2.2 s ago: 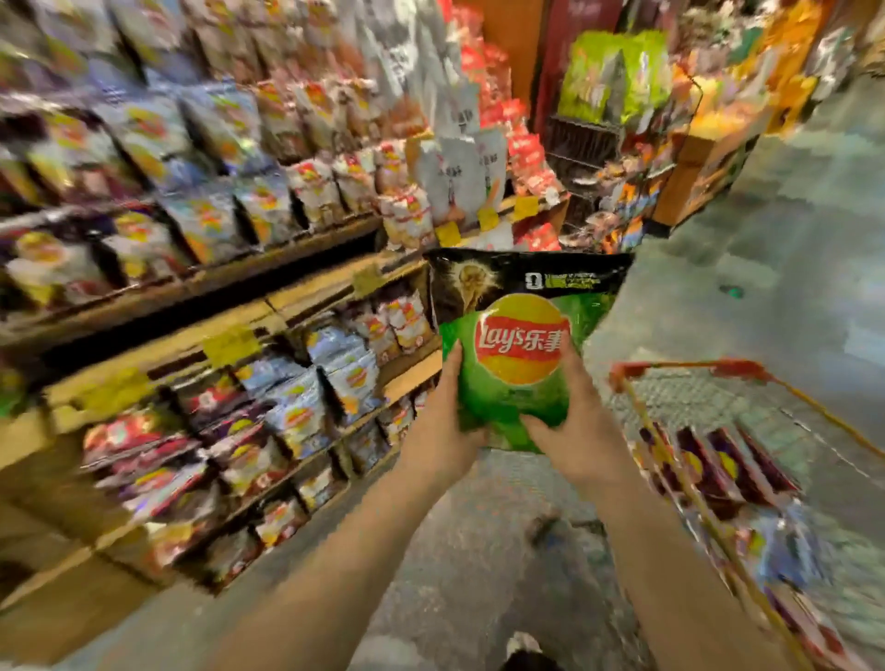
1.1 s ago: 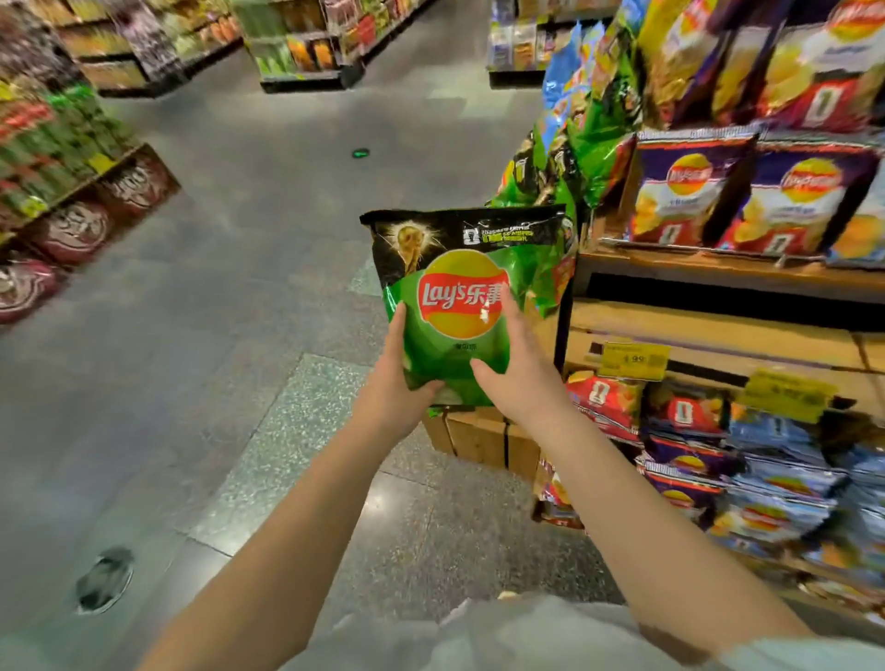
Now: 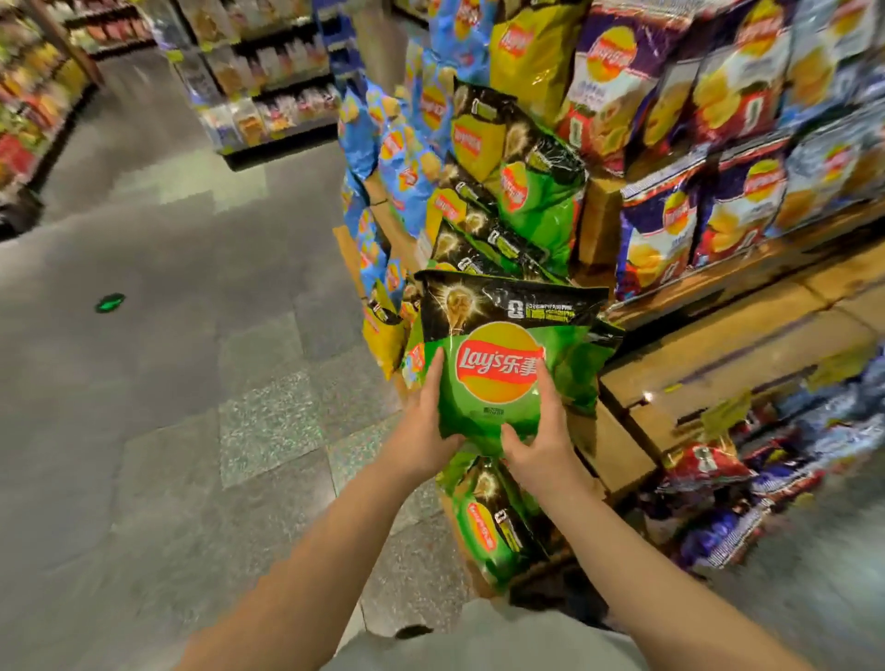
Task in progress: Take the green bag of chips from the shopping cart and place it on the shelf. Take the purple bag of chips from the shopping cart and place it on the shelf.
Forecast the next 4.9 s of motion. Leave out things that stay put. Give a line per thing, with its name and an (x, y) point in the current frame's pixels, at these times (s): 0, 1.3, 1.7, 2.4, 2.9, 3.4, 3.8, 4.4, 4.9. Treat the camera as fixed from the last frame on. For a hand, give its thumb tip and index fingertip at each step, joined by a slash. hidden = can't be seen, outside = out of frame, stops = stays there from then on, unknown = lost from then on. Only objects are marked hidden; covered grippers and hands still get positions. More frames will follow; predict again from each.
green Lay's chip bag: (501, 364) (520, 374) stops
left hand: (467, 433)/(437, 344) (477, 382)/(496, 328) (566, 445)/(590, 393) outside unknown
right hand: (501, 424)/(536, 354) (499, 401)/(548, 370) (583, 453)/(625, 449) outside unknown

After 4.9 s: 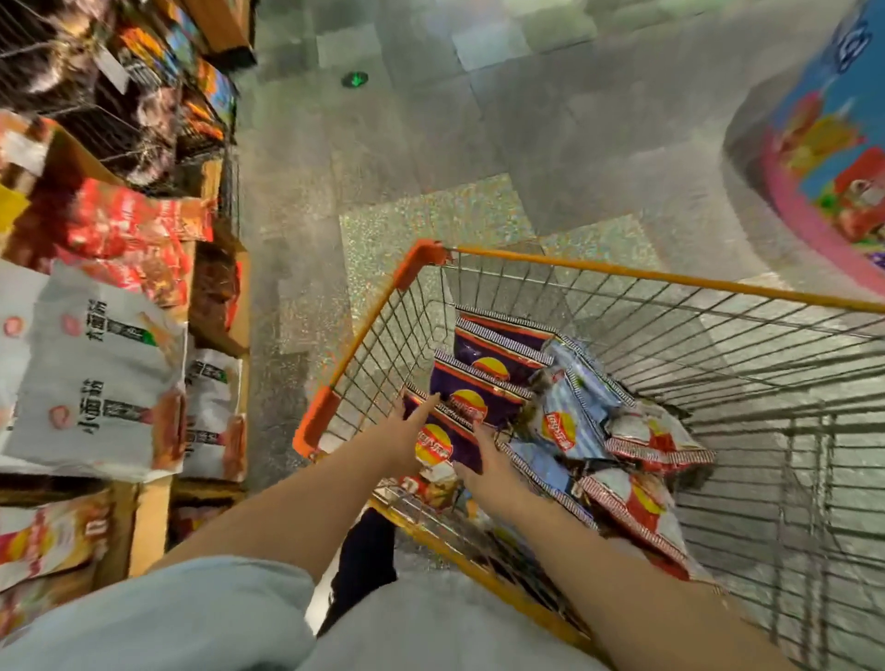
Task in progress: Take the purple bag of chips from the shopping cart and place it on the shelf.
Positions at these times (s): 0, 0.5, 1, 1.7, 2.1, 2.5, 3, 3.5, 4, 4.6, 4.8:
purple Lay's chip bag: (437, 447) (436, 455) (438, 455) (444, 340) (150, 327) outside outside outside outside outside outside
left hand: (418, 466)/(436, 389) (409, 470)/(406, 390) (438, 459)/(411, 389) (448, 350)/(338, 283) (88, 371)/outside outside unknown
right hand: (452, 459)/(473, 416) (411, 476)/(437, 450) (421, 477)/(444, 445) (420, 369)/(435, 317) (98, 383)/(63, 270) outside unknown

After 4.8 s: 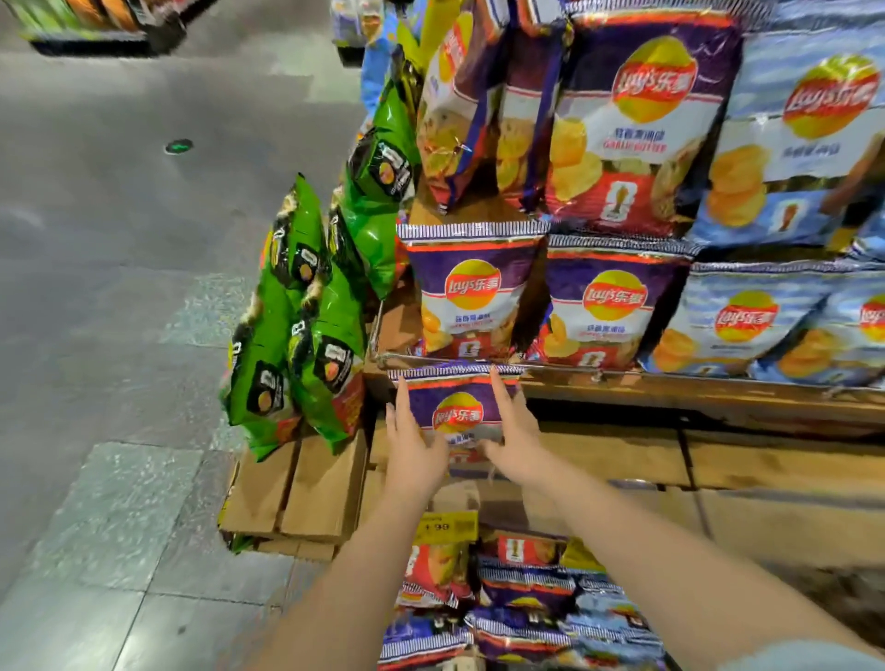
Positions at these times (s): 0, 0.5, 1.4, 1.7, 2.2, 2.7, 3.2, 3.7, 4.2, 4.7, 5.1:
purple Lay's chip bag: (459, 418) (451, 415) (442, 404) stops
left hand: (440, 426)/(405, 375) (466, 423)/(414, 379) (469, 447)/(447, 391) (626, 554)/(617, 473) unknown
right hand: (479, 438)/(496, 363) (459, 436)/(480, 386) (494, 439)/(498, 399) (660, 574)/(673, 525) unknown

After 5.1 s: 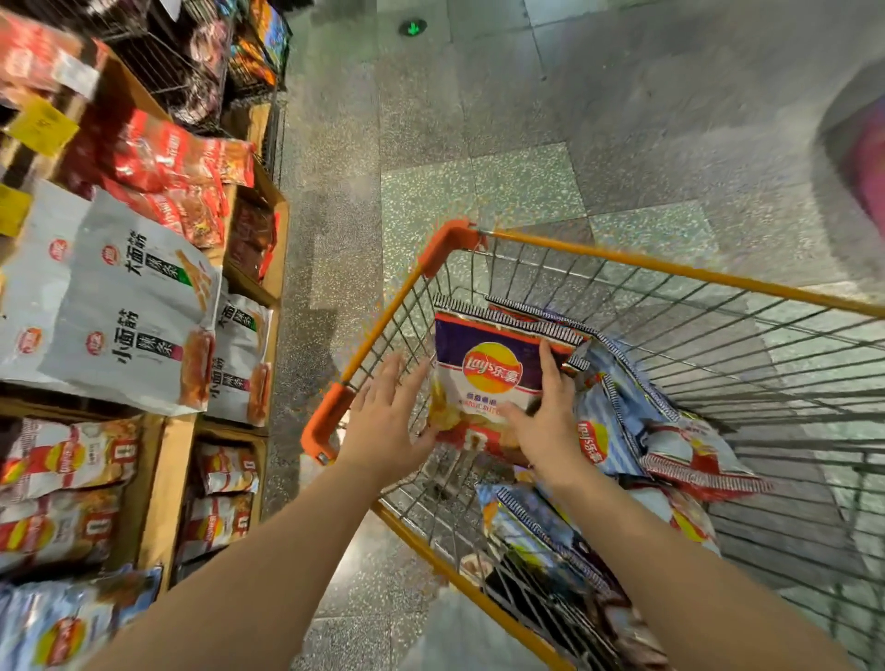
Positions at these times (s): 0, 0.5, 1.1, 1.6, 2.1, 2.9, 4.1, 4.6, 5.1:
purple Lay's chip bag: (494, 379) (469, 284) outside outside outside outside outside stops
left hand: (440, 422)/(422, 353) (472, 362)/(366, 269) (3, 615)/outside unknown
right hand: (505, 399)/(543, 336) (486, 294)/(538, 191) outside outside unknown

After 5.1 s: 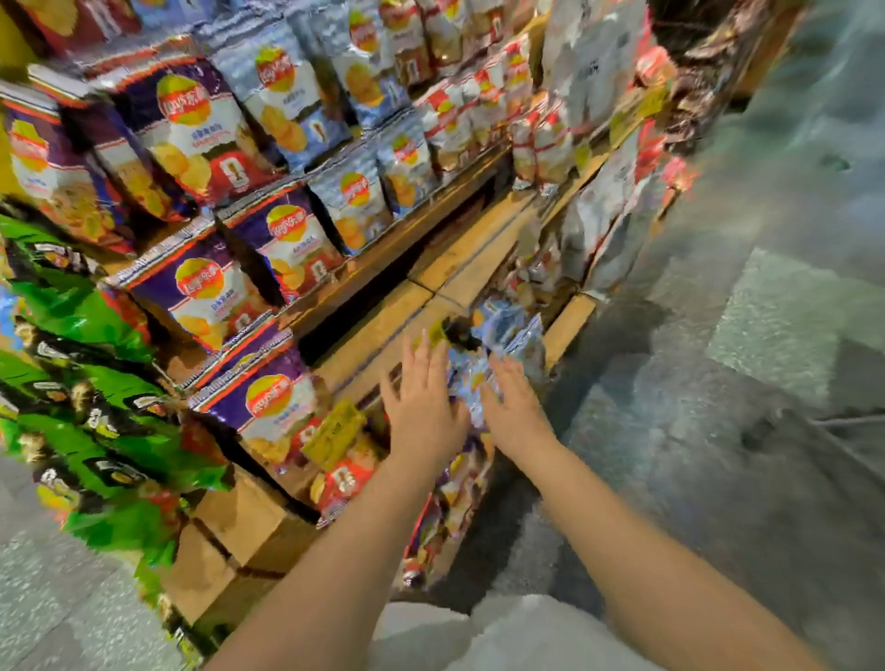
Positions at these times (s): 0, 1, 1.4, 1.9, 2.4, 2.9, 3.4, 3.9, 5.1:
purple Lay's chip bag: outside outside outside outside outside outside outside outside (437, 231)
left hand: (457, 395)/(435, 342) outside outside outside outside outside outside outside (459, 235)/(419, 205)
right hand: (481, 380)/(490, 351) outside outside outside outside outside outside outside (461, 238)/(426, 209)

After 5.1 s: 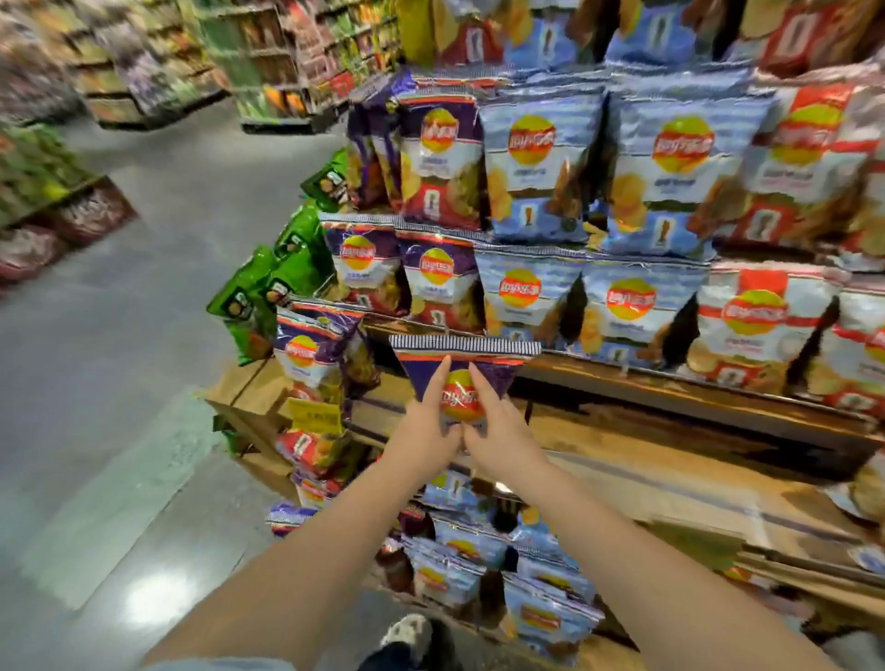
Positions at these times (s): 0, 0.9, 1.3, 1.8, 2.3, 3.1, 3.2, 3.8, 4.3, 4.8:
purple Lay's chip bag: (463, 387) (411, 341) (404, 346) (407, 348) (407, 348) hidden hidden hidden hidden hidden
left hand: (464, 415)/(445, 348) (401, 359)/(401, 308) (396, 377)/(388, 332) (404, 383)/(405, 342) (519, 515)/(541, 451) unknown
right hand: (462, 418)/(469, 359) (401, 371)/(420, 327) (405, 377)/(423, 341) (410, 379)/(422, 352) (516, 509)/(553, 484) unknown

